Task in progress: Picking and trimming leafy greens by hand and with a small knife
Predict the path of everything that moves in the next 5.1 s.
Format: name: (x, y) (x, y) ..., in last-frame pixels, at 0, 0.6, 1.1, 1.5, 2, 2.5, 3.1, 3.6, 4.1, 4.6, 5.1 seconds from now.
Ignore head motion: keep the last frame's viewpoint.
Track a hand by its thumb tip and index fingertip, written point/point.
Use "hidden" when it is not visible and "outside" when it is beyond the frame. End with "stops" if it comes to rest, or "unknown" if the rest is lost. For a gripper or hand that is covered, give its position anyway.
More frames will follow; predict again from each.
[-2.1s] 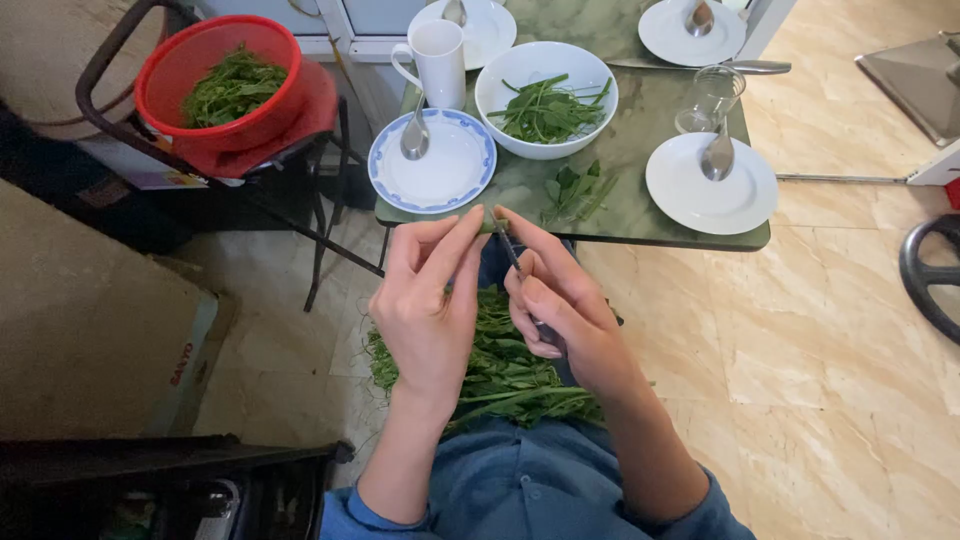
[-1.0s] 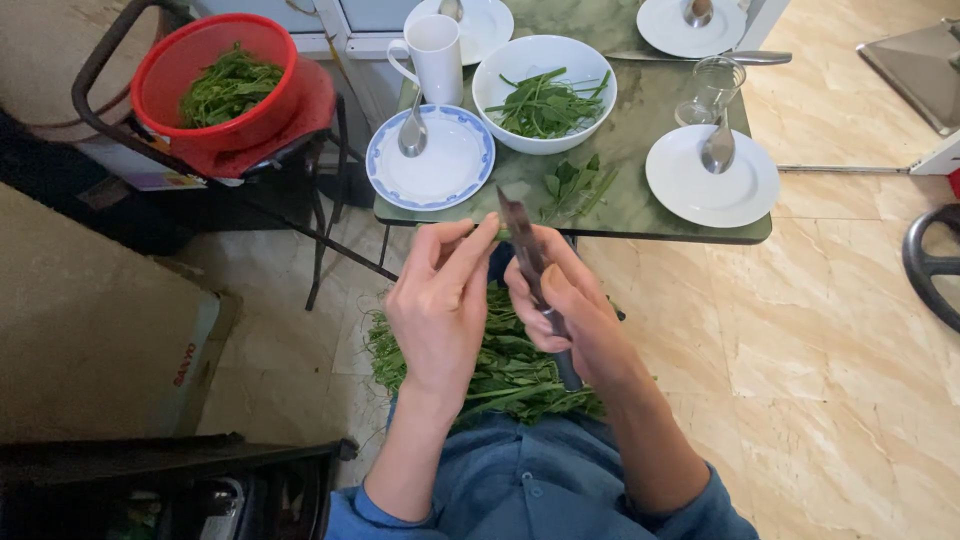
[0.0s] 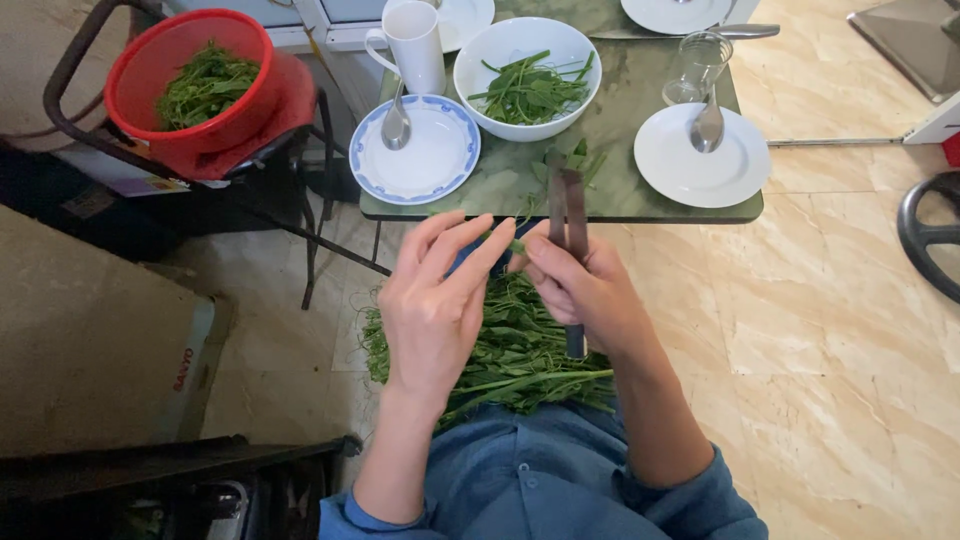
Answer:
dark metal peeler knife: (571, 258) (574, 248) (567, 248) (583, 251) (588, 249) (589, 251) (595, 250) (610, 252) (620, 256) (681, 230) (636, 242)
left hand: (484, 268)/(507, 220) (505, 253)/(512, 212) (500, 246)/(510, 238) (505, 242)/(521, 241) (518, 247)/(523, 235) (496, 235)/(518, 231) (492, 237)/(519, 232) (497, 235)/(525, 233) (511, 240)/(514, 225) (508, 247)/(503, 220) (520, 252)/(505, 232)
right hand: (535, 246)/(520, 266) (540, 243)/(523, 256) (526, 257)/(530, 265) (545, 255)/(542, 261) (548, 254)/(548, 265) (554, 256)/(545, 268) (562, 262)/(549, 276) (596, 261)/(580, 281) (616, 270)/(594, 290) (697, 247)/(669, 272) (610, 257)/(628, 243)

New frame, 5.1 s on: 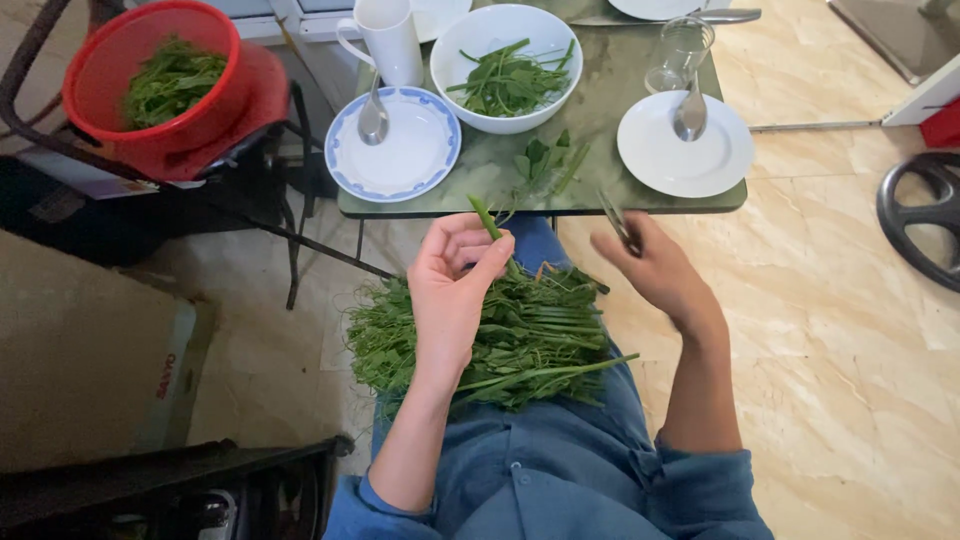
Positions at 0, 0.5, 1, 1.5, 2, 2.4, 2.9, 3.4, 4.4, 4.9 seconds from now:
dark metal peeler knife: (624, 231) (540, 275) (579, 246) (518, 284) (517, 279) (517, 280) (550, 254) (560, 241) (568, 243) (614, 236)
short green stem: (492, 229) (488, 222) (466, 220) (454, 223) (462, 225) (465, 228) (476, 237) (498, 242) (493, 246) (503, 238)
left hand: (506, 243)/(490, 223) (504, 242)/(491, 220) (454, 231)/(444, 213) (433, 238)/(431, 221) (441, 244)/(444, 224) (446, 247)/(448, 225) (443, 248)/(449, 226) (481, 249)/(481, 229) (463, 226)/(482, 245) (508, 241)/(492, 220)
right hand: (598, 247)/(616, 232) (547, 248)/(503, 204) (571, 224)/(553, 183) (522, 258)/(488, 217) (530, 242)/(498, 226) (528, 242)/(501, 238) (516, 247)/(498, 245) (527, 245)/(518, 260) (537, 242)/(529, 260) (595, 232)/(587, 256)

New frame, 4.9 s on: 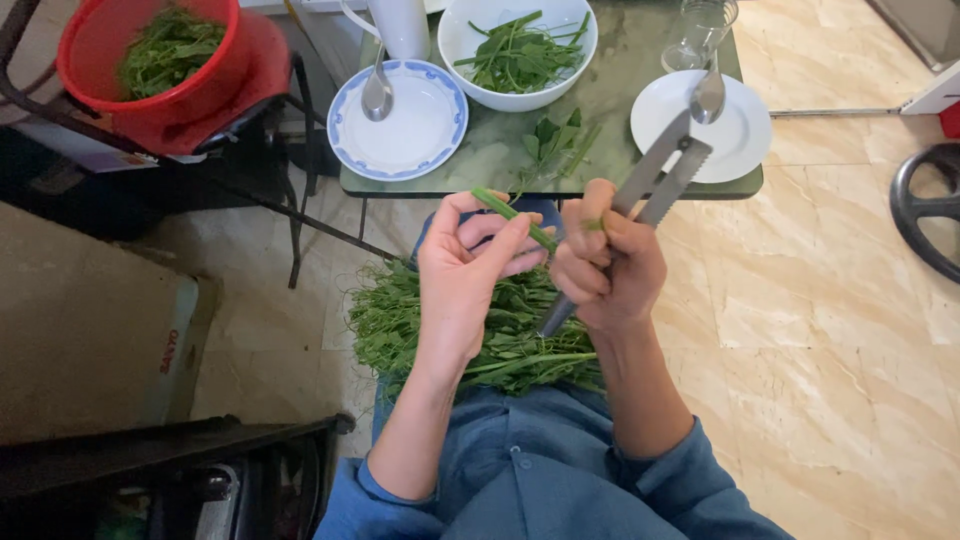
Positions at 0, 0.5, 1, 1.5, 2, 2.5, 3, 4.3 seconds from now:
dark metal peeler knife: (630, 219) (696, 224) (605, 231) (563, 250) (561, 256) (618, 250) (646, 223) (626, 236)
short green stem: (513, 219) (490, 205) (497, 190) (493, 176) (499, 178) (514, 200) (519, 202) (513, 186)
left hand: (518, 223)/(502, 201) (488, 203)/(484, 186) (492, 187)/(488, 172) (491, 176)/(479, 161) (502, 180)/(493, 156) (511, 203)/(515, 173) (526, 204)/(511, 182) (520, 195)/(503, 172)
right hand: (610, 214)/(601, 239) (684, 193)/(670, 207) (600, 243)/(601, 176) (546, 274)/(536, 198) (546, 287)/(534, 217) (602, 239)/(592, 184) (628, 230)/(633, 189) (647, 208)/(617, 164)

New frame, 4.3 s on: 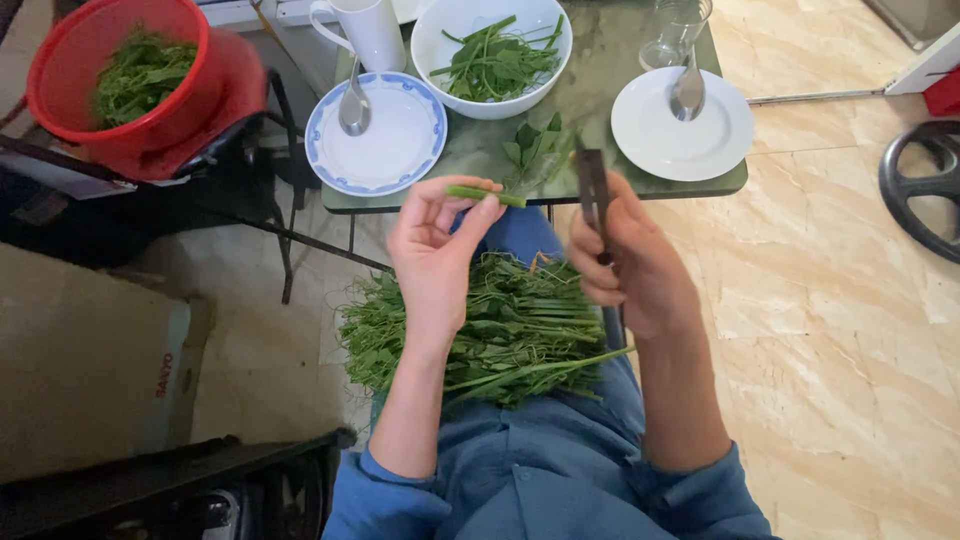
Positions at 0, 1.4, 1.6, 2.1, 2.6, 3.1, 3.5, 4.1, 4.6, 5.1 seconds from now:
dark metal peeler knife: (602, 240) (623, 227) (624, 229) (636, 261) (629, 252) (539, 263) (512, 296) (555, 263) (563, 270) (556, 276)
long pale green shoot: (543, 368) (543, 368) (543, 368) (476, 290) (429, 302) (489, 343) stops
thick green stem with leaves: hidden hidden hidden hidden hidden hidden (468, 344) (483, 197) (504, 204) (494, 221)
left hand: (493, 205)/(475, 184) (492, 257)/(490, 253) (556, 359)/(550, 348) (465, 315)/(474, 294) (423, 326)/(422, 300) (510, 373)/(496, 360) (467, 360)/(463, 347) (473, 215)/(471, 191) (495, 224)/(495, 190) (484, 234)/(485, 204)
right hand: (619, 212)/(589, 169) (613, 233)/(630, 194) (610, 237)/(626, 198) (618, 221)/(612, 173) (617, 228)/(594, 186) (550, 284)/(536, 252) (515, 313)/(503, 293) (547, 253)/(527, 159) (561, 240)/(535, 170) (555, 239)/(523, 176)

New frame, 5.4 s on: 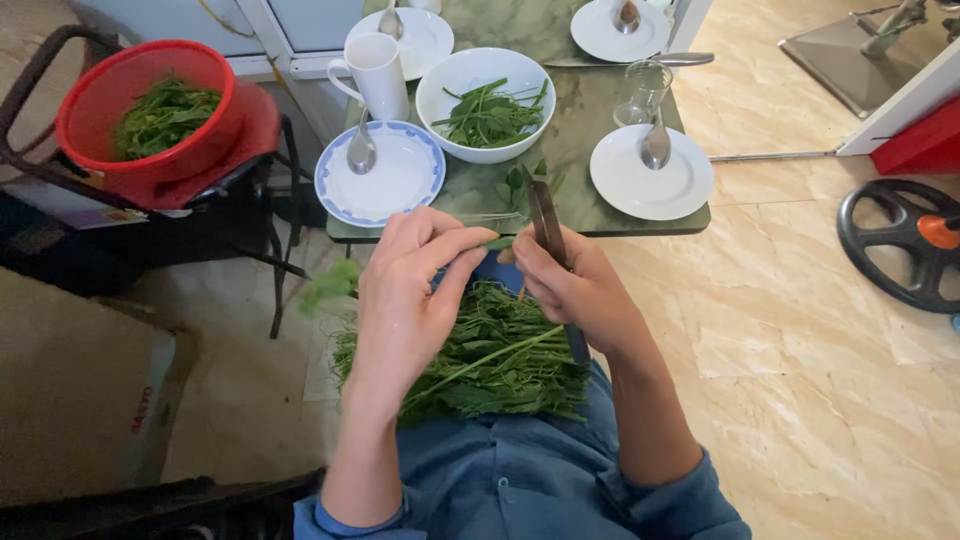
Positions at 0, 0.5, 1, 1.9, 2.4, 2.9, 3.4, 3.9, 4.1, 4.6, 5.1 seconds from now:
dark metal peeler knife: (555, 262) (564, 257) (555, 247) (547, 242) (553, 241) (561, 266) (589, 239) (636, 227) (648, 226) (590, 230) (543, 233)
thick green stem with leaves: (492, 245) (503, 247) (500, 232) (479, 244) (478, 245) (490, 247) (520, 234) (492, 237) (464, 235) (435, 235) (456, 195)
left hand: (476, 254)/(482, 232) (483, 263)/(486, 238) (494, 247)/(493, 226) (450, 226)/(468, 225) (448, 229)/(463, 223) (481, 257)/(476, 253) (494, 228)/(490, 238) (468, 224)/(463, 213) (432, 219)/(426, 211) (402, 219)/(388, 207) (454, 196)/(426, 173)
right hand: (524, 242)/(510, 255) (534, 243)/(522, 265) (527, 231)/(519, 240) (514, 241)/(510, 255) (523, 240)/(508, 248) (529, 256)/(530, 261) (566, 246)/(564, 259) (639, 228)/(617, 232) (661, 222)/(640, 235) (659, 268)/(668, 287) (503, 230)/(494, 215)

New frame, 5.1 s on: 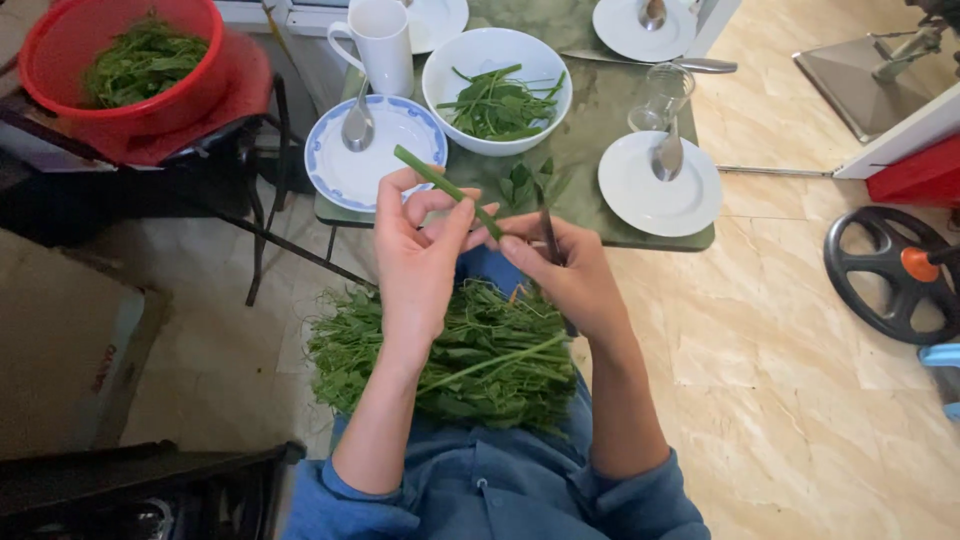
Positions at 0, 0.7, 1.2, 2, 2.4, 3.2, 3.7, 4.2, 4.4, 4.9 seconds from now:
dark metal peeler knife: (554, 252) (534, 194) (522, 169) (507, 162) (510, 161) (519, 135) (502, 139) (497, 133) (493, 132) (492, 142)
thick green stem with leaves: (465, 201) (457, 159) (451, 142) (440, 140) (438, 133) (463, 121) (453, 136) (444, 132) (443, 131) (440, 139)
left hand: (464, 204)/(435, 174) (454, 159)/(434, 138) (446, 137)/(429, 125) (435, 136)/(419, 130) (429, 128)/(412, 123) (438, 122)/(440, 87) (440, 143)/(442, 114) (427, 130)/(443, 124) (424, 128)/(442, 127) (419, 120)/(440, 127)
right hand: (511, 244)/(503, 226) (500, 191)/(500, 194) (493, 168)/(495, 172) (484, 160)/(483, 159) (478, 156)/(478, 157) (485, 135)/(482, 135) (469, 140)/(467, 139) (455, 138)/(459, 140) (451, 133)/(455, 136) (454, 145)/(453, 142)

